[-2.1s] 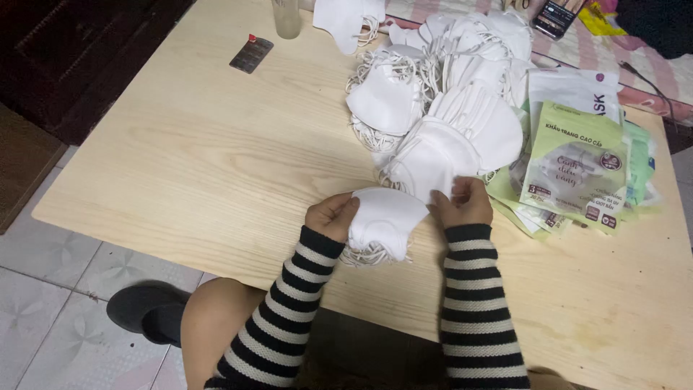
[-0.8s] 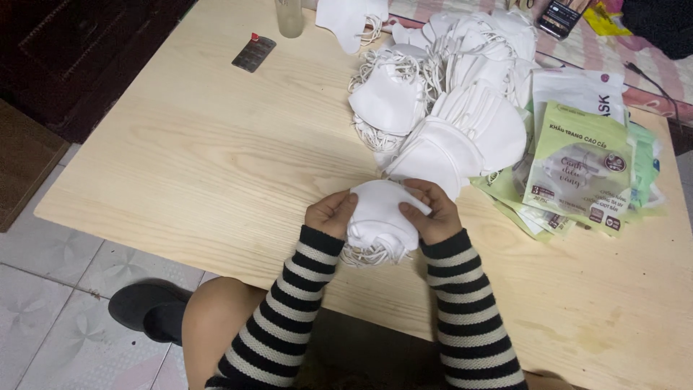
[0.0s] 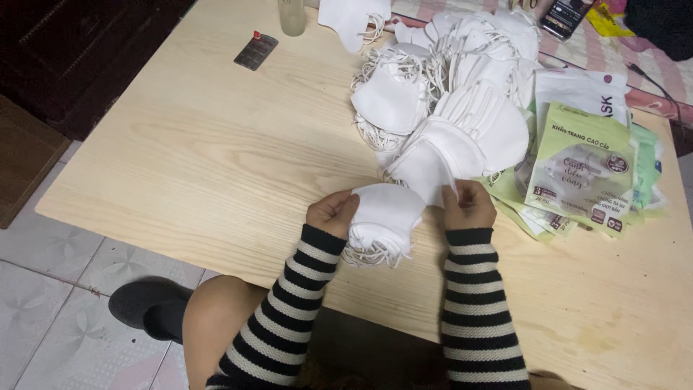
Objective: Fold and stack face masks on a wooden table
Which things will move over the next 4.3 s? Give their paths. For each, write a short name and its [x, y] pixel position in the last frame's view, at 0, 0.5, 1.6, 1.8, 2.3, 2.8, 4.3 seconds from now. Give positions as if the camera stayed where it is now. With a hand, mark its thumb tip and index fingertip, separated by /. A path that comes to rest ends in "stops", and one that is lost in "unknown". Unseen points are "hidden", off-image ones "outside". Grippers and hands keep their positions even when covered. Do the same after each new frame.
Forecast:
white face mask: [424, 171] [416, 210] [391, 218] [391, 217] hidden hidden hidden
white face mask: hidden hidden [424, 169] [437, 171] [399, 216] [391, 218] [391, 219]
left hand: [354, 196]/[357, 193] [356, 197]/[360, 193] [362, 199]/[364, 193] [360, 198]/[362, 194] [359, 197]/[362, 194] [361, 198]/[363, 195] [367, 203]/[361, 188]
right hand: [446, 188]/[455, 184] [436, 192]/[448, 185] [440, 192]/[454, 184] [465, 179]/[471, 179] [426, 203]/[428, 201] [427, 190]/[429, 191] [425, 202]/[425, 199]

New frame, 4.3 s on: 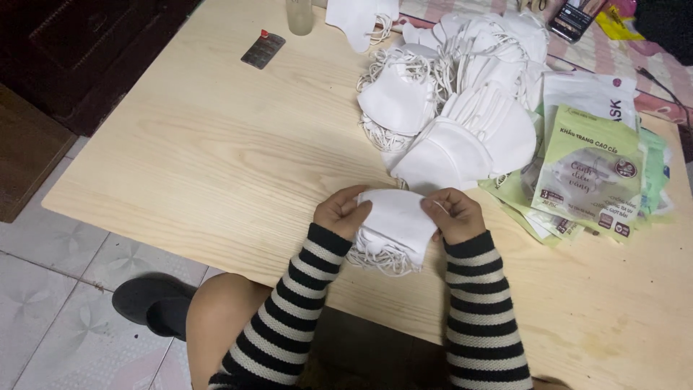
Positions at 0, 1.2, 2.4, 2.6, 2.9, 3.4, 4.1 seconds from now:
white face mask: [435, 165] [441, 200] [396, 220] [397, 221] [395, 218] hidden hidden
white face mask: hidden hidden [446, 160] [443, 162] [448, 173] [396, 213] [395, 215]
left hand: [372, 202]/[366, 188] [365, 206]/[372, 196] [365, 207]/[365, 196] [370, 203]/[372, 195] [363, 200]/[366, 196] [356, 193]/[363, 192] [363, 196]/[369, 194]
right hand: [430, 203]/[429, 200] [480, 210]/[476, 203] [464, 181]/[486, 164] [460, 178]/[468, 177] [481, 175]/[484, 172] [429, 199]/[430, 196] [463, 182]/[494, 160]

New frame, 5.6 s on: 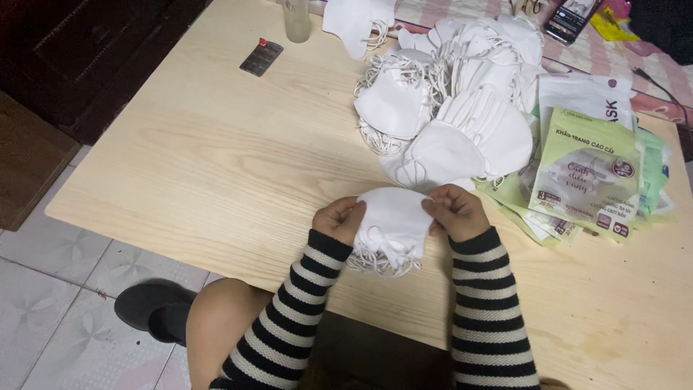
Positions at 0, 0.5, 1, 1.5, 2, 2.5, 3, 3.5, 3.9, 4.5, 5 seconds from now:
stack of white face masks: [390, 230] [390, 230] [389, 231] [387, 234] [389, 235] [395, 236] [396, 244] [391, 251] [373, 247] [436, 183] [429, 176]
white face mask: [445, 154] [445, 154] [449, 182] [394, 221] [393, 224] [395, 224] hidden hidden hidden hidden hidden
white face mask: hidden hidden hidden [441, 152] [441, 152] [441, 158] [430, 190] [358, 197] [325, 182] [372, 216] [380, 223]
left hand: [361, 204]/[365, 198] [362, 204]/[364, 199] [363, 203]/[365, 204] [360, 197]/[362, 198] [364, 206]/[365, 200] [366, 211]/[365, 200] [371, 211]/[370, 209] [320, 186]/[325, 178] [289, 178]/[293, 172] [351, 197]/[359, 188] [362, 202]/[370, 192]
right hand: [427, 204]/[430, 197] [452, 187]/[469, 164] [489, 180]/[501, 178] [422, 199]/[427, 192] [419, 204]/[421, 196] [450, 178]/[491, 148] [465, 181]/[463, 180] [394, 211]/[407, 192] [378, 242]/[388, 199] [440, 186]/[463, 161] [446, 187]/[456, 183]

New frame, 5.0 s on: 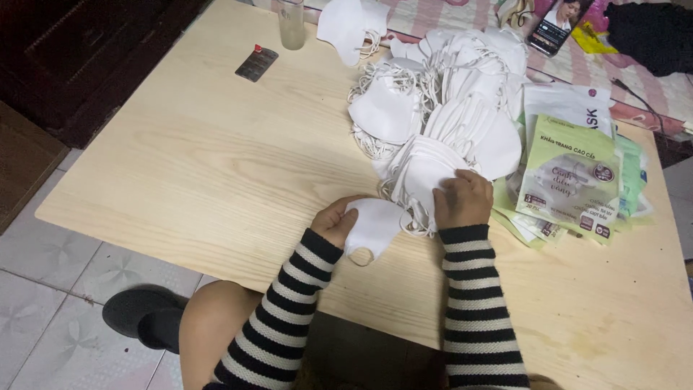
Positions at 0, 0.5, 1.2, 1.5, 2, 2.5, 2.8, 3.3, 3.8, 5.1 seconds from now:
white face mask: [428, 184] [423, 195] [380, 230] [379, 233] [382, 229] [382, 230] [381, 230] [376, 227] hidden hidden
white face mask: hidden hidden [430, 186] [430, 186] [430, 186] [430, 186] [423, 188] [436, 189] [380, 233] [385, 230]
right hand: [438, 190]/[447, 186] [444, 183]/[447, 180] [390, 206]/[394, 204] [385, 209]/[389, 206] [428, 187]/[442, 173] [424, 200]/[452, 173] [419, 198]/[454, 172] [471, 180]/[479, 178] [395, 213]/[399, 207] [427, 198]/[451, 179]

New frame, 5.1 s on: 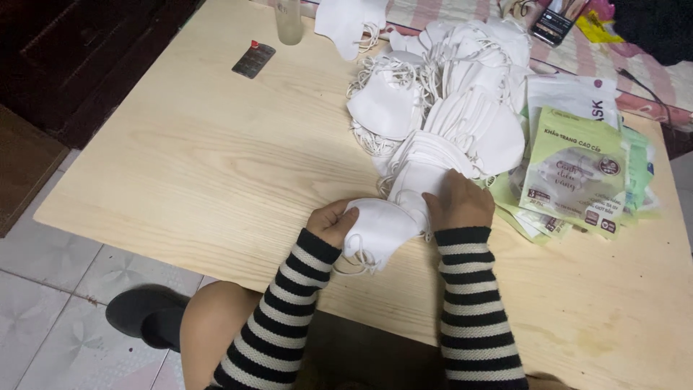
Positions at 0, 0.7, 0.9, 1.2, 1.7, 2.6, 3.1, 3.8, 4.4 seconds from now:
stack of white face masks: [378, 231] [369, 223] [362, 221] [363, 223] [359, 226] [376, 231] [373, 228] [379, 234] [380, 233]
white face mask: [381, 229] [372, 221] [365, 219] [367, 221] hidden hidden hidden hidden hidden
white face mask: [422, 186] [447, 201] [439, 198] [429, 196] [408, 223] [381, 228] [377, 225] hidden hidden
white face mask: hidden hidden hidden hidden hidden [429, 190] [440, 185] [383, 234] [383, 231]
left hand: [357, 206]/[364, 198] [343, 199]/[351, 193] [340, 196]/[347, 190] [341, 199]/[348, 192] [348, 200]/[355, 194] [356, 206]/[361, 198] [353, 204]/[358, 197] [362, 206]/[366, 198] [358, 207]/[362, 197]
right hand: [427, 193]/[451, 174] [482, 185]/[493, 178] [472, 181]/[483, 177] [462, 182]/[463, 178] [421, 184]/[420, 186] [437, 194]/[459, 176] [452, 186]/[465, 185] [385, 217]/[392, 219] [442, 197]/[468, 174]

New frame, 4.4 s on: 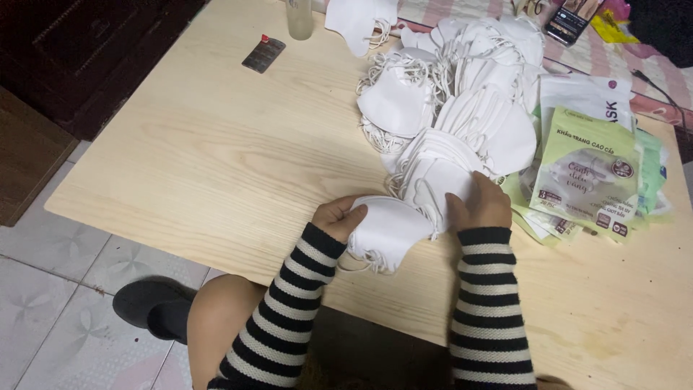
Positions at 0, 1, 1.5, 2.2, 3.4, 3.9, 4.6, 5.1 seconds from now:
white face mask: [442, 188] [393, 232] [392, 230] [393, 230] hidden hidden hidden hidden
white face mask: hidden [437, 184] [437, 184] [432, 188] [402, 237] [384, 232] [391, 232] [381, 227]
white face mask: hidden hidden hidden hidden [443, 184] [443, 184] [437, 191] [441, 206]
right hand: [449, 197]/[476, 174] [407, 213]/[410, 208] [439, 187]/[456, 173] [451, 189]/[456, 181] [407, 220]/[411, 203] [388, 214]/[395, 207] [442, 195]/[460, 182] [464, 184]/[477, 180]

